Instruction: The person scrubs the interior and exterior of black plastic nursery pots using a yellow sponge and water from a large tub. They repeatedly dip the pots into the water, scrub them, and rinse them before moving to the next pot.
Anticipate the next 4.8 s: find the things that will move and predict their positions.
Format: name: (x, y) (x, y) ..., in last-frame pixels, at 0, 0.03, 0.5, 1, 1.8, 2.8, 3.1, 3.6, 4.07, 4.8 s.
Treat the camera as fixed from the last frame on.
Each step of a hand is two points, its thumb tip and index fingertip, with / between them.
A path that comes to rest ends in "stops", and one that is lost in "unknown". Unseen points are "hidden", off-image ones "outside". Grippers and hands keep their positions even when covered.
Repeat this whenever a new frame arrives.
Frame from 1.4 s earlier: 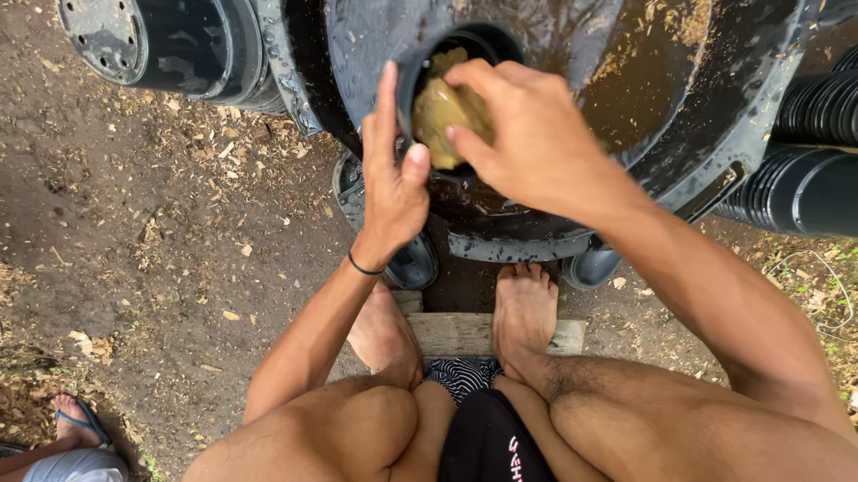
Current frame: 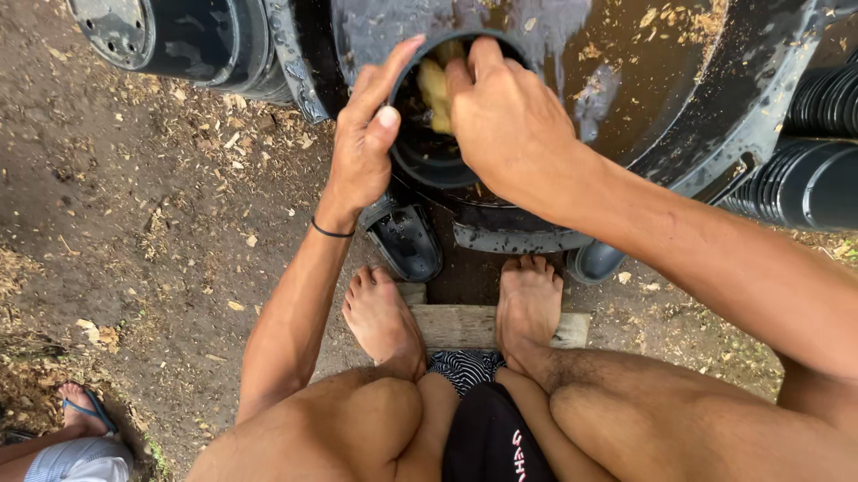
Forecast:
black plastic nursery pot: (459, 107) (463, 107) (473, 137) (467, 138) (434, 89) (413, 60) (438, 69) (462, 111) (449, 60) (437, 93)
yellow sponge: (437, 91) (432, 91) hidden hidden (429, 69) (411, 54) (418, 82) (427, 120) (393, 65) (407, 65)
left hand: (396, 121)/(415, 51) (398, 121)/(417, 50) (413, 147)/(432, 79) (417, 147)/(432, 78) (363, 127)/(379, 55) (396, 154)/(341, 63) (468, 162)/(402, 69) (379, 91)/(401, 48) (370, 107)/(370, 38) (362, 121)/(370, 45)
right hand: (457, 123)/(451, 96) (449, 116)/(445, 90) (452, 165)/(444, 150) (454, 183)/(456, 165) (442, 100)/(442, 53) (410, 61)/(405, 70) (422, 63)/(405, 67) (464, 154)/(432, 152) (408, 79)/(385, 84) (413, 69)/(390, 62)

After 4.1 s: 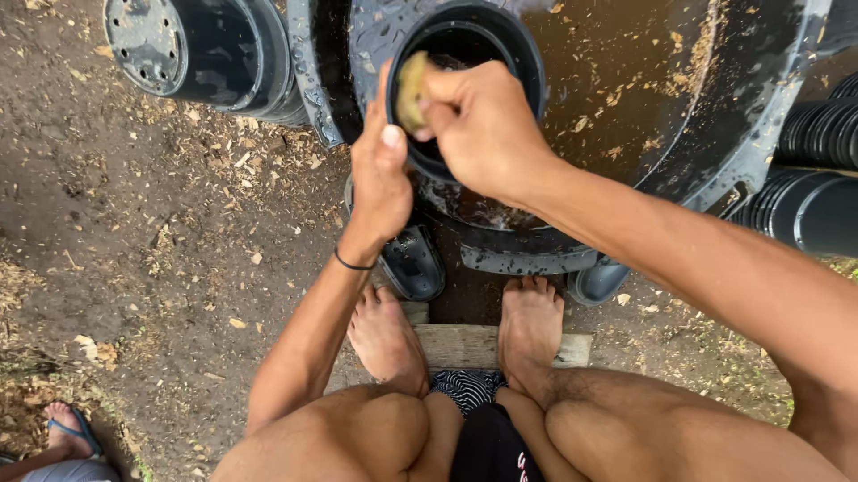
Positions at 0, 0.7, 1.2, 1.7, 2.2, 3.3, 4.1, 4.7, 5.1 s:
black plastic nursery pot: (466, 88) (455, 118) (447, 143) (464, 138) (458, 144) (487, 171) (458, 150) (473, 101) (471, 104)
yellow sponge: (414, 91) (429, 92) (440, 154) (454, 110) (415, 145) hidden (460, 149) (469, 123) (461, 128)
left hand: (393, 129)/(392, 66) (386, 141)/(393, 73) (408, 141)/(413, 81) (423, 128)/(426, 76) (397, 129)/(422, 71) (440, 154)/(470, 98) (418, 129)/(439, 73) (400, 103)/(385, 41) (425, 141)/(400, 79)
right hand: (428, 104)/(406, 108) (435, 96)/(414, 89) (470, 204)/(450, 185) (477, 167)/(453, 134) (439, 168)/(420, 169) (488, 192)/(474, 180) (492, 183)/(467, 154) (511, 119)/(488, 124) (504, 139)/(517, 103)

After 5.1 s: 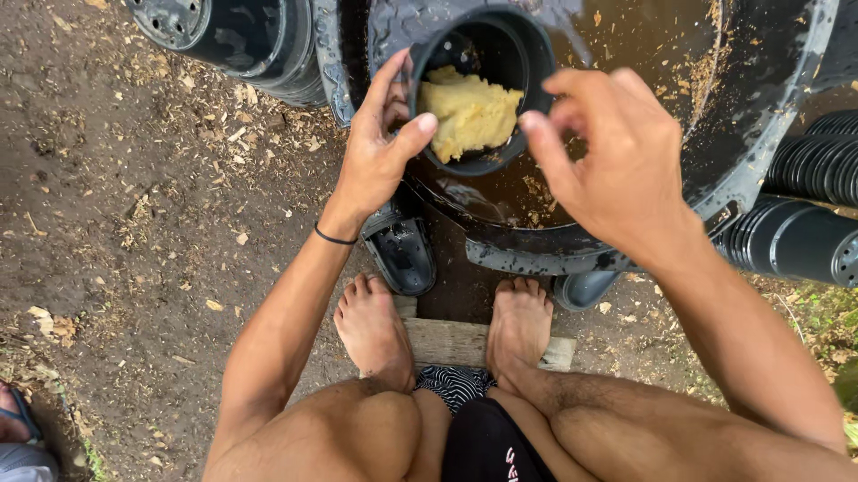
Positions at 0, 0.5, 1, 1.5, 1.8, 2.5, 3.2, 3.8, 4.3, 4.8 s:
black plastic nursery pot: (480, 90) (458, 90) (459, 98) (482, 118) (486, 112) (474, 143) (462, 144) (485, 139) (485, 147) (484, 133)
yellow sponge: (468, 114) (604, 64) (558, 105) (486, 109) (442, 120) (447, 152) (446, 130) (447, 146) (450, 162) hidden
left hand: (431, 123)/(407, 56) (406, 126)/(387, 62) (392, 117)/(393, 63) (422, 118)/(420, 56) (430, 110)/(436, 50) (418, 120)/(445, 75) (420, 131)/(447, 62) (447, 115)/(458, 60) (458, 150)/(464, 79) (456, 141)/(461, 68)
right hand: (522, 126)/(537, 90) (618, 74)/(612, 57) (562, 105)/(571, 88) (518, 130)/(523, 92) (455, 127)/(442, 92) (490, 169)/(463, 133) (478, 168)/(460, 146) (480, 158)/(484, 156) (459, 149)/(453, 144) (479, 171)/(481, 161)

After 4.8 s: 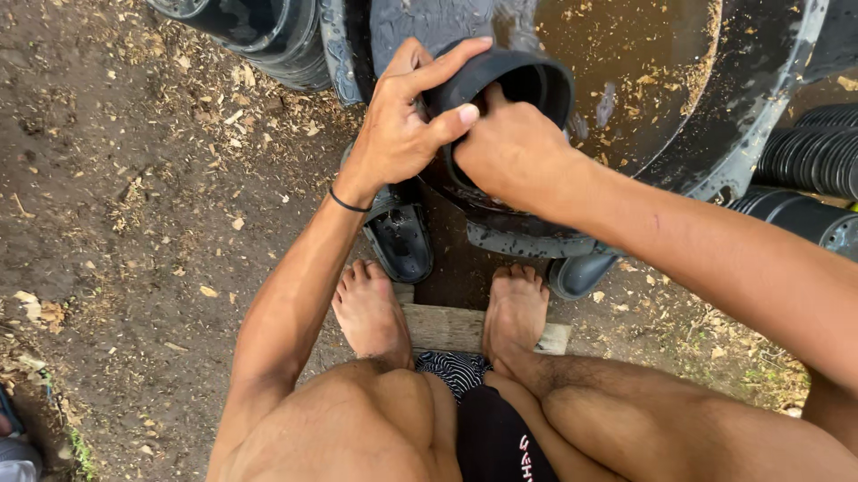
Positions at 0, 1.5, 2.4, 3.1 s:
black plastic nursery pot: (499, 118) (476, 129) (510, 103) (495, 95)
yellow sponge: hidden (456, 163) (498, 65) (459, 98)
left hand: (471, 125)/(478, 53) (422, 109)/(443, 53) (473, 122)/(470, 51) (429, 95)/(450, 29)
right hand: (488, 158)/(491, 149) (486, 188)/(454, 167) (489, 122)/(482, 96) (489, 148)/(476, 102)

